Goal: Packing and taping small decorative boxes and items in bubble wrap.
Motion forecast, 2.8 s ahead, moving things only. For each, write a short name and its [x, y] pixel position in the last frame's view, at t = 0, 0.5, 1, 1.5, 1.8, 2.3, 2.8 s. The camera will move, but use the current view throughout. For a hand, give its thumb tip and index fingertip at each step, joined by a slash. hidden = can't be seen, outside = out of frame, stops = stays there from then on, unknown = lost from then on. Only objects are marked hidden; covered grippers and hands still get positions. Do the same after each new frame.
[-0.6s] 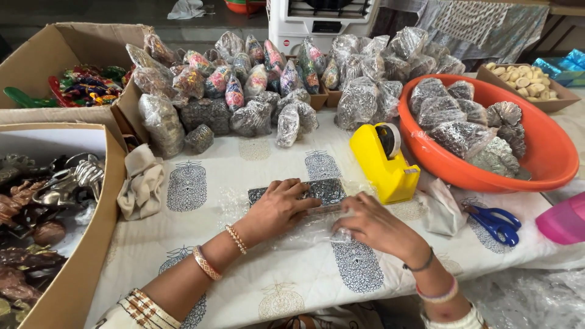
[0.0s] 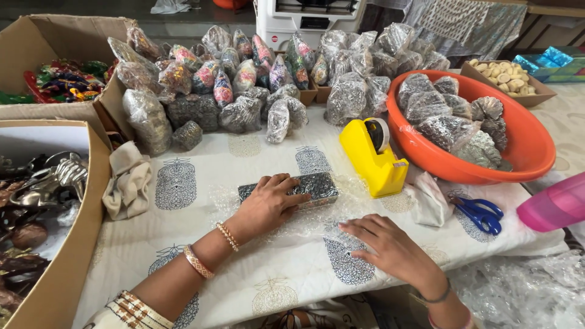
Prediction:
clear bubble wrap sheet: [300, 219] [298, 222] [296, 220] [287, 221] [289, 206] [290, 203] [282, 200]
left hand: [296, 211]/[310, 197] [287, 214]/[301, 199] [286, 214]/[298, 198] [285, 211]/[298, 198] [289, 209]/[296, 198] [293, 226]/[298, 196] [279, 198]/[284, 190]
right hand: [351, 255]/[343, 225] [381, 234]/[384, 224] [367, 219]/[377, 216] [322, 242]/[320, 233] [320, 205]/[321, 197] [324, 196]/[323, 192] [313, 190]/[316, 184]

